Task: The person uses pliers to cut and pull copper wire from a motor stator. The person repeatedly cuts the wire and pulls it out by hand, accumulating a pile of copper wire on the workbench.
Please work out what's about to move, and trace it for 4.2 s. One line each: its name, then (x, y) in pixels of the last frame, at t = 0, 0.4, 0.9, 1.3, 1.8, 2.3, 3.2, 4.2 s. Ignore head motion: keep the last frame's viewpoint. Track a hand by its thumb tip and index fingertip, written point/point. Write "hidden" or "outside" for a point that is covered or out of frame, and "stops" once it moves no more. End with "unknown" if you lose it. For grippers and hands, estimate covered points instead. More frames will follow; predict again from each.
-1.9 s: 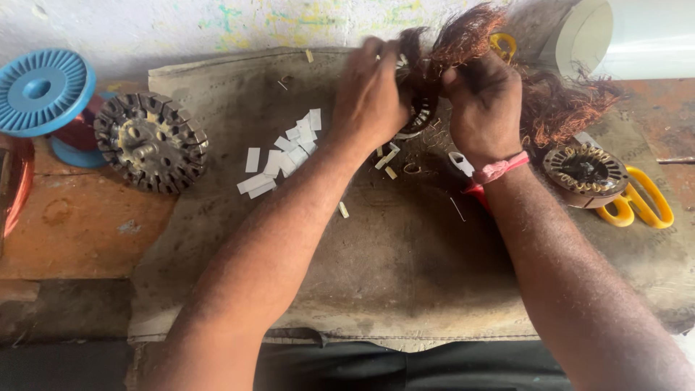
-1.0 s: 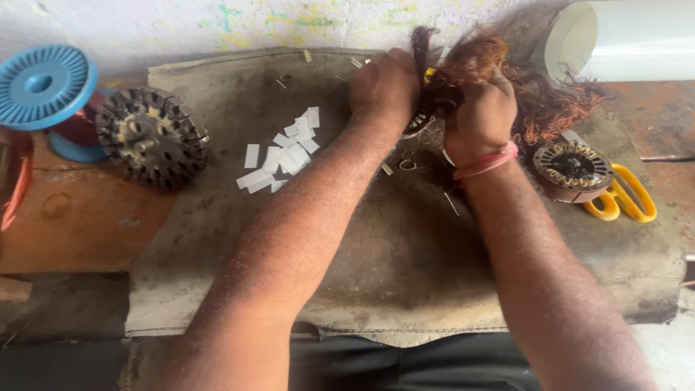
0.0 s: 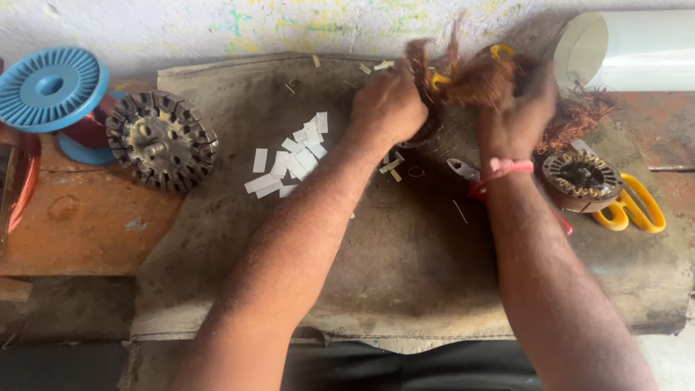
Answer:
small motor stator with copper windings: (418, 115) (424, 115) (429, 119) (423, 121) (418, 124) (428, 119) (436, 118) (440, 119)
tangled bunch of copper wire: (480, 83) (475, 54) (489, 52) (488, 48) (481, 52) (479, 71) (482, 73) (487, 59)
left hand: (413, 102)/(403, 77) (415, 95)/(407, 80) (423, 104)/(404, 74) (450, 103)/(400, 80) (445, 89)/(423, 97) (439, 71)/(420, 84) (425, 100)/(444, 90) (431, 79)/(425, 93)
right hand: (499, 85)/(501, 68) (439, 69)/(450, 67) (483, 61)/(478, 65) (473, 85)/(471, 64) (486, 79)/(477, 77) (477, 76)/(469, 81) (500, 74)/(492, 83) (512, 67)/(496, 71)

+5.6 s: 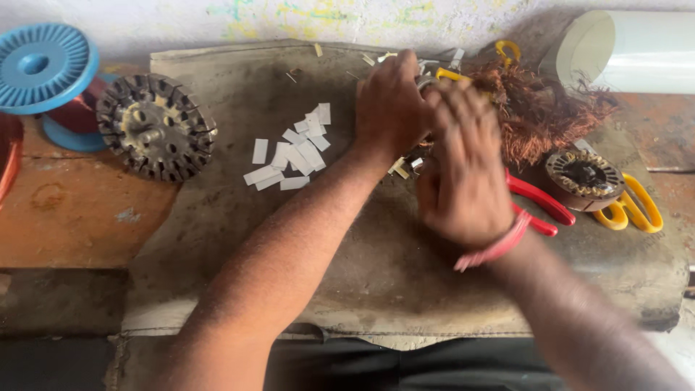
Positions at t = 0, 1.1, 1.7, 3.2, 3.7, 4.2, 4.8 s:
small motor stator with copper windings: (427, 109) (435, 106) (436, 104) (441, 108) (445, 106) stops
red-handled cutting pliers: (508, 197) (508, 197) (545, 174) (566, 166) (573, 164) (587, 173) (606, 173)
left hand: (434, 81)/(416, 60) (443, 96)/(438, 74) (443, 95)/(412, 53) (453, 95)/(437, 69) (452, 96)/(440, 68) stops
right hand: (433, 161)/(439, 101) (484, 142)/(498, 130) (510, 207)/(534, 200) (513, 207)/(541, 203) (514, 205)/(541, 198) (523, 213)/(549, 210) (517, 219)/(510, 195)

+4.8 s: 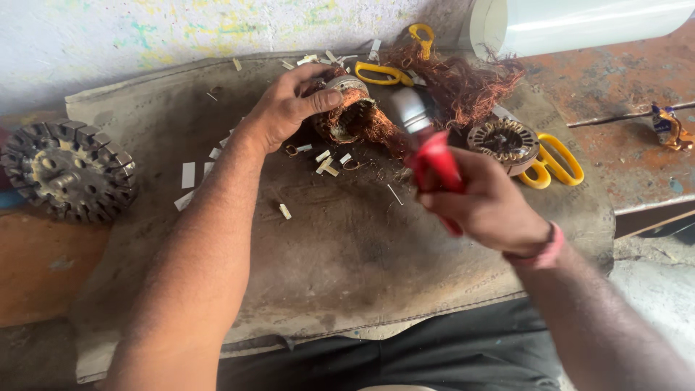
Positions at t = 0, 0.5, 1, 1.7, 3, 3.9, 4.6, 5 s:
red-handled cutting pliers: (431, 155) (378, 134) (349, 137) (367, 150) (372, 150) (350, 145) (428, 177) (414, 174)
left hand: (336, 99)/(334, 69) (331, 112)/(326, 75) (335, 112)/(324, 77) (341, 94)/(326, 91) (346, 96)/(331, 84) (350, 94)/(330, 87) (337, 87)/(329, 88) (342, 87)/(330, 89)
right hand: (419, 204)/(412, 183) (383, 166)/(401, 150) (367, 172)/(369, 153) (366, 146)/(359, 157) (366, 152)/(366, 162) (361, 175)/(373, 161) (412, 191)/(427, 209) (438, 198)/(432, 185)

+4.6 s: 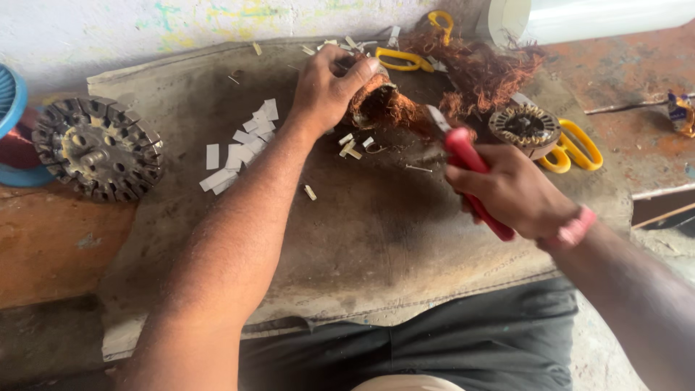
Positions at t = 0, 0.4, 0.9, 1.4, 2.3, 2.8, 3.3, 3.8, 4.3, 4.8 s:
red-handled cutting pliers: (465, 157) (452, 154) (415, 126) (390, 125) (386, 128) (399, 128) (399, 148) (394, 150) (403, 128) (392, 138)
left hand: (373, 67)/(359, 70) (378, 67)/(361, 71) (380, 69)/(358, 73) (384, 76)/(359, 74) (385, 73)/(360, 70) (382, 71)/(361, 54) (379, 50)/(357, 53) (372, 56)/(358, 70) stops
right hand: (448, 172)/(461, 190) (475, 178)/(468, 166) (416, 147)/(436, 134) (398, 153)/(408, 140) (399, 152)/(415, 139) (395, 152)/(404, 152) (402, 178)/(417, 157) (387, 177)/(408, 171) (401, 153)/(413, 164) (406, 162)/(422, 151)

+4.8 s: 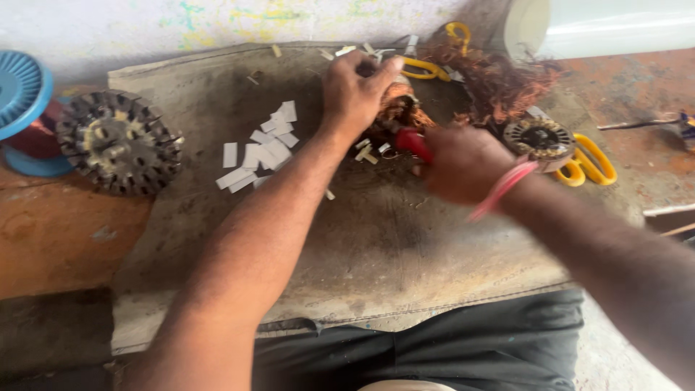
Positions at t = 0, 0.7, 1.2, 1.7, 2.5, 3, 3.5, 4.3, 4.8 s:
small motor stator with copper windings: (392, 101) (399, 99) (398, 103) (394, 104) (380, 105) (385, 100) (381, 101) (375, 85) (376, 85)
red-handled cutting pliers: (416, 144) (431, 146) (431, 145) (432, 146) (440, 131) (431, 151) (448, 156) (446, 167) (446, 167)
left hand: (399, 62)/(383, 79) (409, 66)/(390, 78) (407, 66)/(384, 82) (404, 66)/(384, 79) (396, 68)/(379, 79) (391, 60)/(380, 76) (392, 59)/(370, 76) (387, 52)/(368, 73) (392, 58)/(369, 68)
right hand: (429, 168)/(444, 159) (449, 174)/(452, 166) (448, 168)/(452, 154) (446, 170)/(448, 156) (448, 157)/(450, 158) (429, 174)/(432, 151) (448, 174)/(451, 161) (398, 126)/(381, 102) (390, 120)/(391, 111)

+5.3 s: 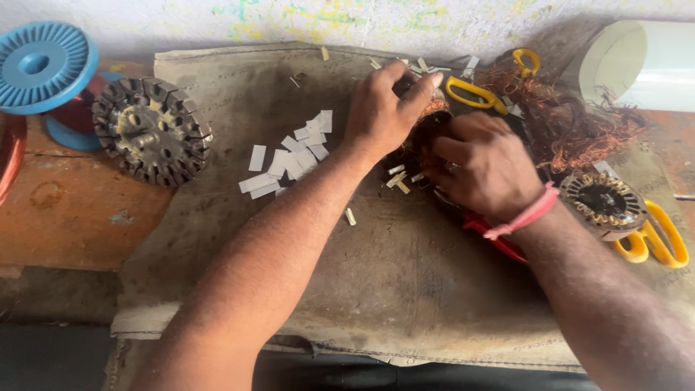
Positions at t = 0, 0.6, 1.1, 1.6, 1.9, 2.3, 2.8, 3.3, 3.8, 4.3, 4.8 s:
red-handled cutting pliers: (480, 222) (480, 222) (480, 222) (480, 222) (480, 222) (480, 222) (480, 222) (480, 222) (491, 216) (529, 209) (481, 159)
left hand: (439, 77)/(415, 94) (441, 79)/(415, 96) (436, 84)/(418, 99) (439, 97)/(411, 93) (438, 96)/(424, 93) (429, 90)/(420, 82) (439, 93)/(413, 97) (435, 89)/(416, 95) (439, 92)/(420, 96) (440, 93)/(419, 96) (440, 101)/(420, 96)
right hand: (429, 162)/(437, 154) (431, 166)/(435, 153) (437, 180)/(439, 174) (439, 163)/(435, 134) (435, 165)/(430, 123) (433, 170)/(433, 117) (430, 176)/(426, 131) (440, 158)/(450, 122) (491, 245)/(504, 224) (507, 241)/(508, 235) (474, 186)/(502, 170)

